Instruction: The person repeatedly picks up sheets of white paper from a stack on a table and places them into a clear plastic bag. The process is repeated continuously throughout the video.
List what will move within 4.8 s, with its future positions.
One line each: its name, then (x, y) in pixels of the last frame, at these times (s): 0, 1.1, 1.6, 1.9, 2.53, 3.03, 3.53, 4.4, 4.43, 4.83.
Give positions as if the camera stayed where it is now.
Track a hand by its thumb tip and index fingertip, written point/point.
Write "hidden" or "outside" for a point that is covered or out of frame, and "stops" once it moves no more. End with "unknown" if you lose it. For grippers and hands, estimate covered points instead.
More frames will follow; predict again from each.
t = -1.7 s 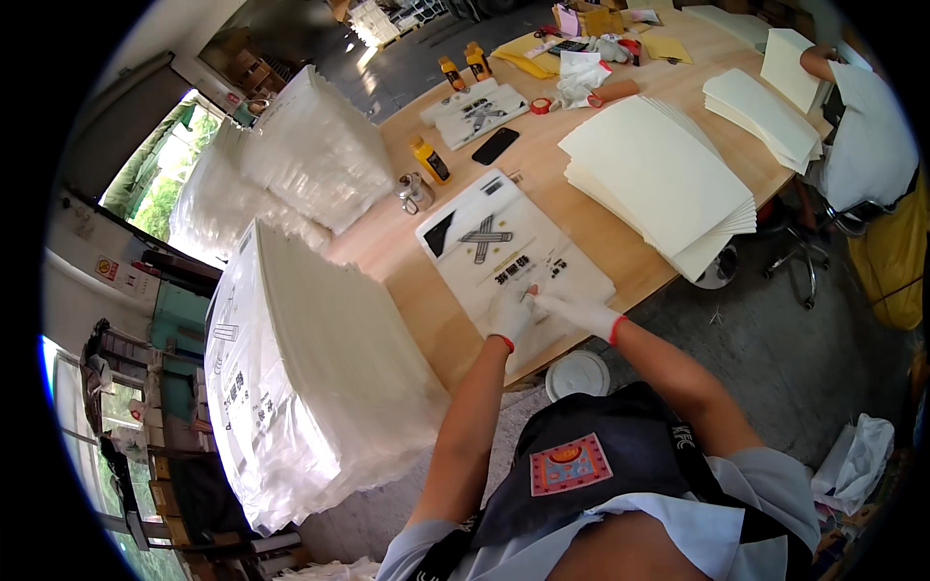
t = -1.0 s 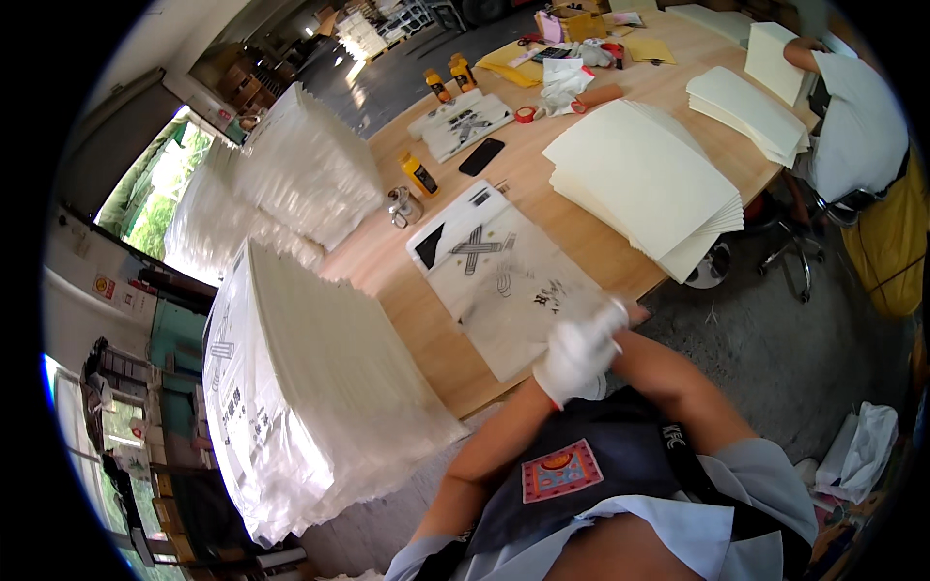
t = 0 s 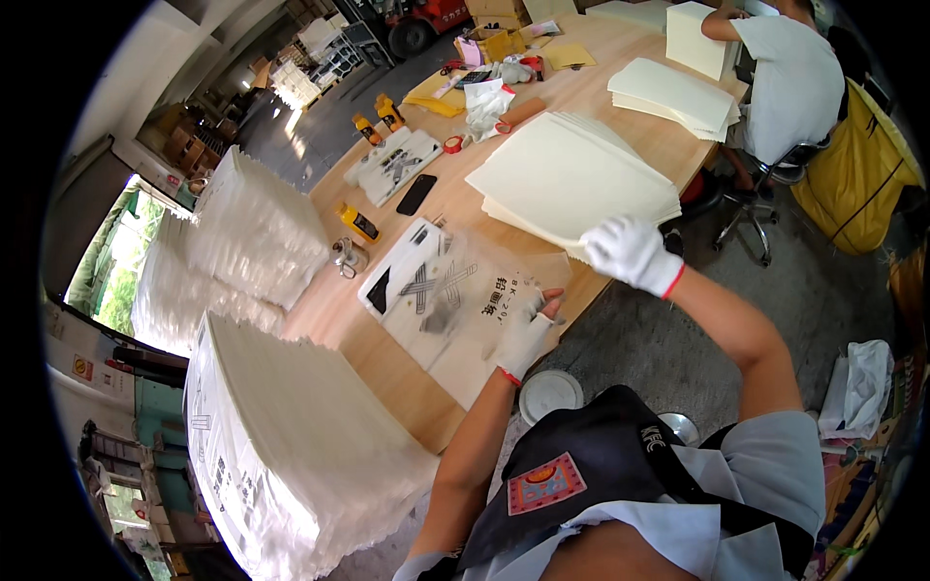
clear printed plastic bag: (472, 295) (418, 337) (439, 292) (442, 319) (488, 350) (491, 333) (456, 341) (218, 448) stops
bunch of white paper sheets: (573, 182) (490, 331) (485, 323) (475, 332) (497, 363) (485, 326) (450, 336) (218, 441) stops
clear printed plastic bag: hidden (389, 281) (389, 281) (389, 281) (389, 281) (389, 281) (389, 281) (389, 281) (389, 281) (440, 310)
left hand: (545, 295)/(556, 291) (403, 334)/(400, 300) (521, 352)/(530, 327) (510, 343)/(510, 326) (488, 451)/(488, 457) (507, 459)/(500, 457) (473, 407)/(470, 411) (451, 464)/(446, 459) (482, 435)/(479, 430) (490, 344)/(491, 349)
right hand: (593, 257)/(593, 252) (571, 337)/(578, 324) (507, 328)/(499, 321) (517, 370)/(501, 349) (603, 377)/(611, 370) (614, 378)/(624, 375) (545, 371)/(535, 377) (467, 428)/(483, 433) (496, 426)/(511, 428) (568, 401)/(576, 398)

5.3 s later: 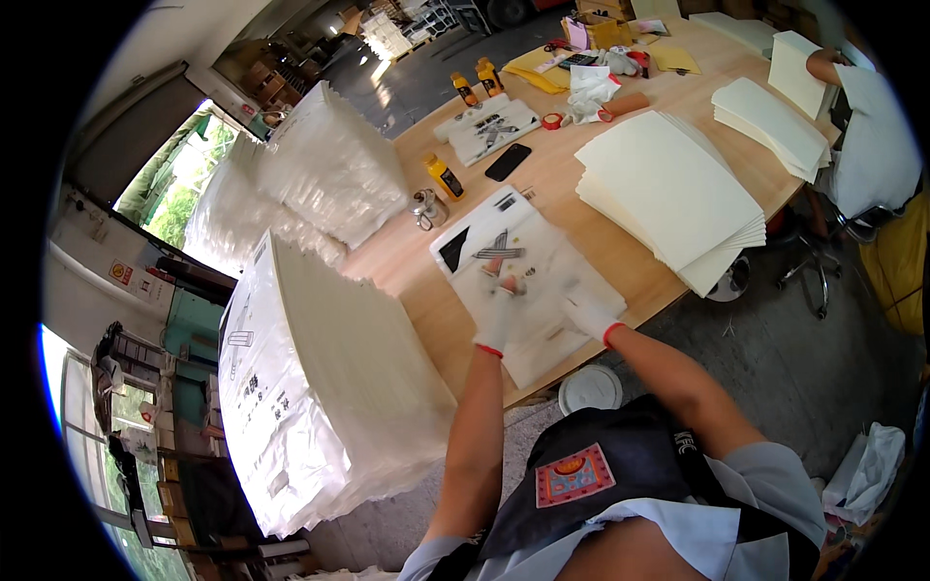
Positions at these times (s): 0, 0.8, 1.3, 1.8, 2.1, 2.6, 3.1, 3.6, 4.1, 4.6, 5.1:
clear printed plastic bag: (520, 276) (542, 280) (559, 272) (529, 279) (557, 297) (504, 288) (515, 284) (534, 314) (535, 327) (522, 347) (525, 341)
bunch of white paper sheets: (668, 189) (668, 189) (662, 181) (631, 287) (656, 263) (614, 317) (559, 305) (558, 346) (544, 328) (523, 336) (523, 333)
left hand: (509, 276)/(507, 264) (584, 324)/(586, 310) (611, 301)/(617, 289) (578, 309)/(586, 305) (655, 354)/(645, 302) (567, 323)/(566, 295) (595, 320)/(599, 299) (525, 415)/(517, 415) (528, 425)/(522, 426) (496, 465)/(489, 463) (577, 432)/(582, 439)
right hand: (557, 302)/(562, 299) (618, 325)/(616, 321) (684, 254)/(686, 251) (702, 300)/(690, 297) (660, 307)/(661, 299) (655, 340)/(665, 331) (577, 345)/(577, 325) (616, 343)/(620, 341) (636, 361)/(645, 364) (583, 357)/(574, 365) (595, 342)/(587, 352)

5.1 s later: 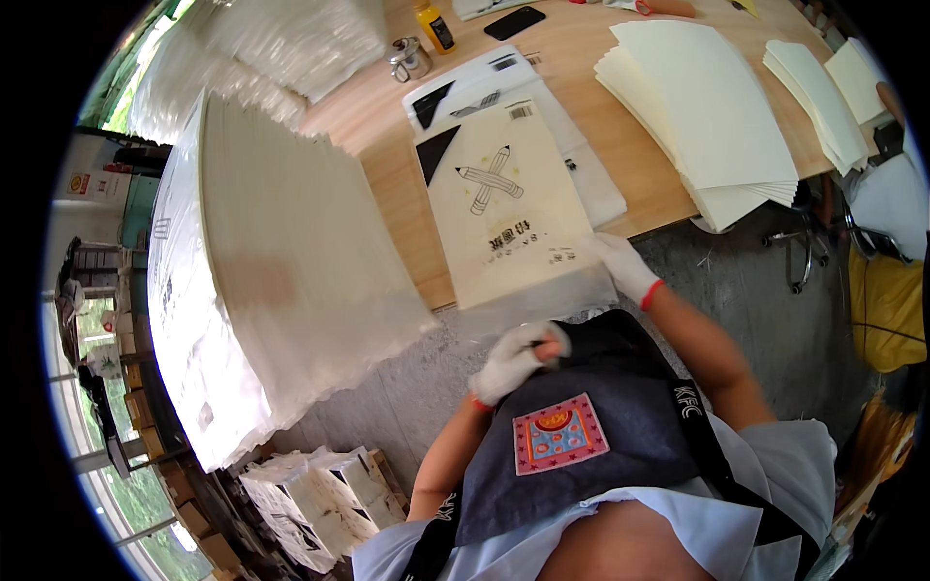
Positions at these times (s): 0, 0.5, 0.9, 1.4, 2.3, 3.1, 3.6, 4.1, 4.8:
clear printed plastic bag: (509, 218) (515, 222) (200, 289) (167, 285) stops
bunch of white paper sheets: (506, 206) (508, 203) (182, 248) (168, 272) stops
clear printed plastic bag: (480, 94) (480, 94) (480, 94) (480, 94) (511, 154) (518, 142) (526, 170) (530, 166) (527, 198)
bunch of white paper sheets: (705, 102) (705, 102) (705, 102) (705, 102) (705, 102) (705, 102) (704, 103) (688, 138) (656, 180)
left hand: (552, 340)/(556, 348) (478, 283)/(479, 284) (161, 489)/(139, 471) (346, 369)/(331, 359) (532, 181)/(527, 190) (580, 169)/(591, 151) (566, 177)/(571, 173) (634, 160)/(647, 163) (622, 238)/(613, 186)
right hand: (588, 237)/(575, 245) (603, 245)/(588, 248) (338, 181)/(331, 199) (353, 310)/(382, 315) (563, 213)/(567, 221) (503, 175)/(499, 164) (702, 197)/(699, 179) (674, 220)/(679, 214) (672, 229)/(670, 216)

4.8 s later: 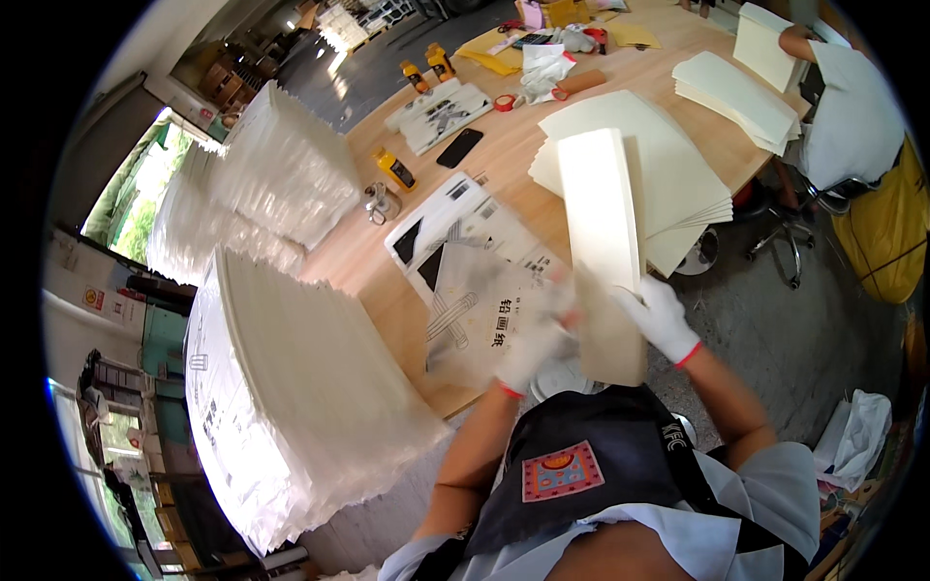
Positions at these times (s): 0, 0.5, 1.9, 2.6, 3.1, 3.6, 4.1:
clear printed plastic bag: (491, 308) (451, 313) (506, 347) (503, 337) (263, 408) (217, 401) (217, 401)
bunch of white paper sheets: (603, 254) (564, 324) (508, 341) (502, 328) (247, 376) (217, 393) (217, 393)
clear printed plastic bag: hidden hidden (465, 255) (465, 255) (465, 255) (465, 255) (485, 289)
left hand: (578, 317)/(561, 276) (549, 378)/(544, 349) (528, 460)/(520, 461) (491, 429)/(490, 426) (251, 537)/(225, 537) (338, 503)/(329, 502) (535, 308)/(524, 301)
right hand: (617, 293)/(617, 282) (584, 326)/(593, 318) (621, 404)/(628, 400) (579, 357)/(571, 356) (389, 344)/(395, 357) (372, 454)/(387, 437) (573, 392)/(577, 396)

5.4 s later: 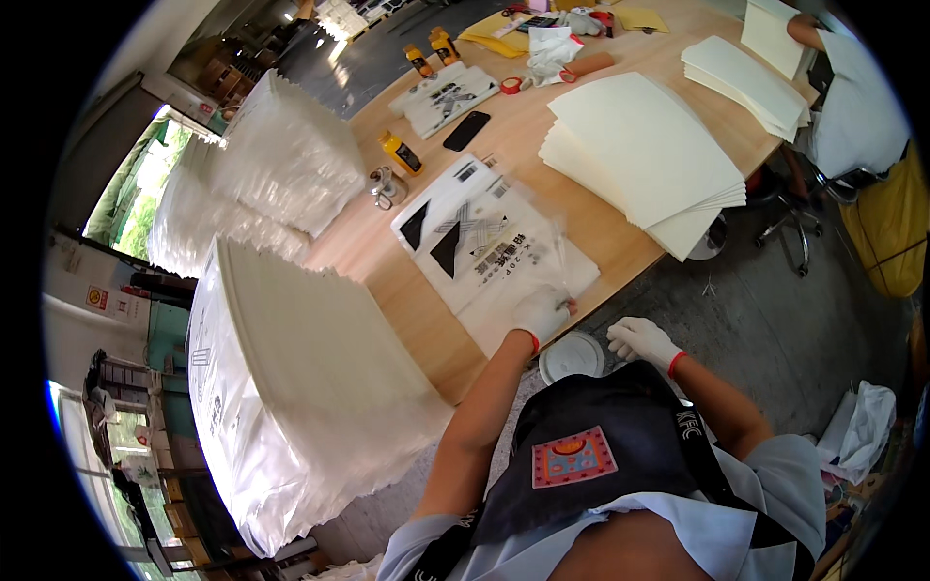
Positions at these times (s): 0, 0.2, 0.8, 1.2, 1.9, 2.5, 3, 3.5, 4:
clear printed plastic bag: (506, 261) (510, 258) (512, 259) (515, 250) (549, 277) (504, 270) (501, 273) (501, 298) (422, 299)
bunch of white paper sheets: (647, 148) (647, 148) (647, 148) (647, 148) (647, 148) (645, 146) (633, 216) (619, 232) (568, 305)
left hand: (567, 306)/(565, 300) (551, 286)/(554, 278) (563, 293)/(558, 287) (550, 282)/(556, 280) (619, 337)/(649, 316) (553, 293)/(557, 283) (578, 249)/(587, 242) (630, 327)/(608, 276) (515, 298)/(504, 255)
right hand: (613, 328)/(612, 338) (617, 335)/(614, 344) (610, 343)/(608, 353) (577, 283)/(581, 289) (568, 311)/(567, 302) (649, 225)/(647, 217) (615, 317)/(614, 300) (620, 277)/(613, 266) (614, 320)/(628, 308)

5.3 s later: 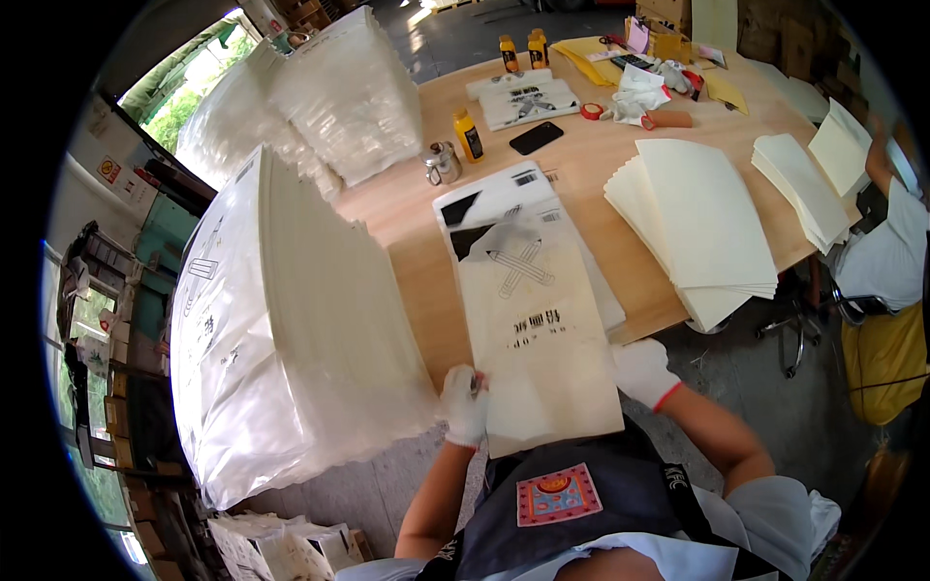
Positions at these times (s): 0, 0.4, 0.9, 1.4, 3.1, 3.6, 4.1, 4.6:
clear printed plastic bag: (533, 305) (540, 347) (516, 328) (504, 321) (217, 308) stops
bunch of white paper sheets: (541, 349) (540, 342) (513, 313) (504, 311) (219, 297) stops
clear printed plastic bag: (509, 203) (509, 203) (509, 203) (509, 203) (509, 203) (528, 266) (534, 262) (554, 259)
left hand: (486, 380)/(479, 379) (497, 448)/(488, 449) (446, 426)/(440, 427) (553, 405)/(553, 406) (352, 442)/(344, 430) (550, 325)/(545, 324) (545, 284)/(533, 291) (593, 302)/(596, 293)
right hand: (612, 358)/(619, 359) (623, 419)/(628, 432) (572, 352)/(567, 350) (551, 342)/(548, 337) (423, 393)/(430, 396) (594, 400)/(595, 404) (561, 300)/(560, 301) (584, 300)/(572, 292)

